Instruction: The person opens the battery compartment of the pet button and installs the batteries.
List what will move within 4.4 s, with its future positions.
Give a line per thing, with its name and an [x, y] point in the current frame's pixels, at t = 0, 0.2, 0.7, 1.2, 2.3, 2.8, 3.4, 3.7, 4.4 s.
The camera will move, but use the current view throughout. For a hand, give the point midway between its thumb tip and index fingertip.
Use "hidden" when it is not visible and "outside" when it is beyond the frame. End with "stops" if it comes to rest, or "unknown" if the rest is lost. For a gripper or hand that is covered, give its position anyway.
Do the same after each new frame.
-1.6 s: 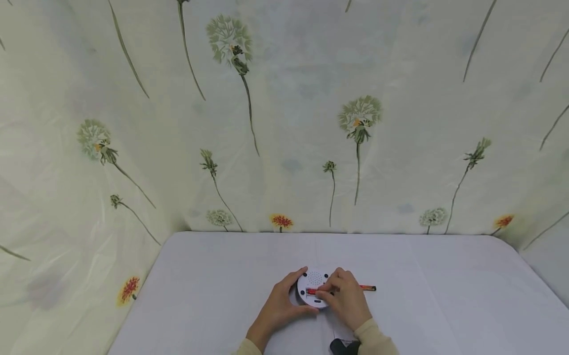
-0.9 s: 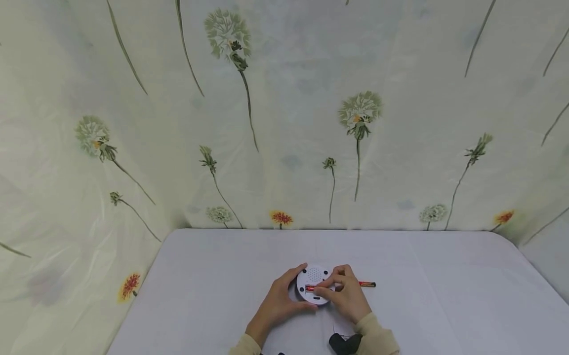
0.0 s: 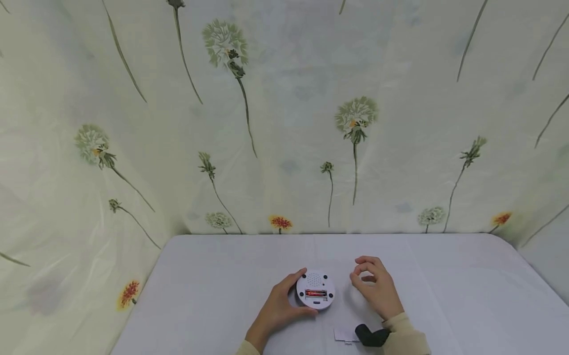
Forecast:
red and black battery: [365, 288] [365, 288] [366, 289] [366, 290] [353, 284] [343, 284] [338, 284] [334, 286] [327, 296]
right hand: [360, 272] [369, 275] [369, 286] [370, 286] [356, 280] [348, 280] [343, 281] [341, 283] [336, 295]

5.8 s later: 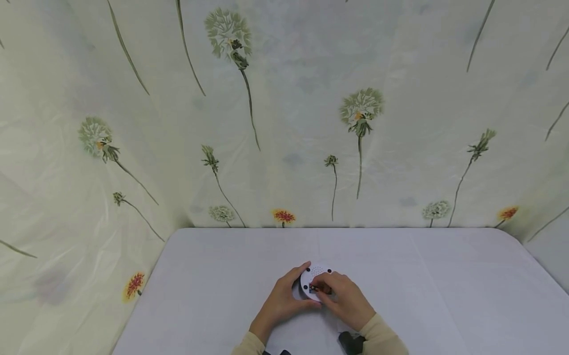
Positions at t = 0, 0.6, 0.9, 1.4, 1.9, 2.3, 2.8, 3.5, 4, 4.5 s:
right hand: [324, 286] [323, 286] [323, 286] [324, 281] [325, 267] stops

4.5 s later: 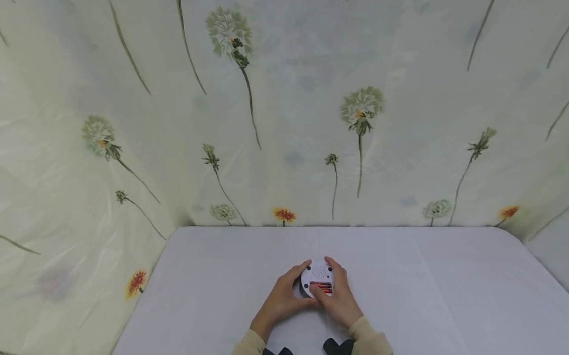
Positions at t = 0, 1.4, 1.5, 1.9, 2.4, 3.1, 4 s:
white battery cover: hidden hidden [342, 322] [346, 321] [347, 319] [345, 306] [329, 291]
right hand: [328, 266] [351, 332] [354, 331] [360, 327] [363, 327] [361, 312] [345, 299]

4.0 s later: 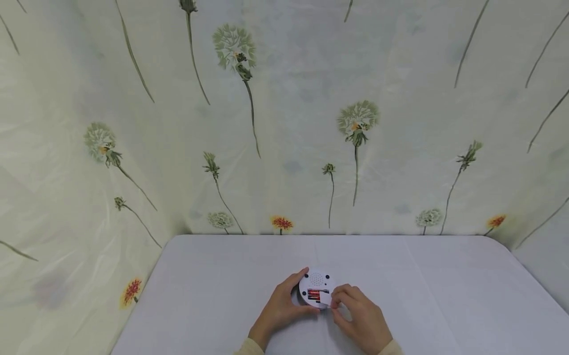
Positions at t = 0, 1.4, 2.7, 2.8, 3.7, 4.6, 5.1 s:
white battery cover: [326, 299] [318, 297] stops
right hand: [342, 306] [333, 301] [330, 296] [330, 296] [332, 280] [331, 280] [336, 285]

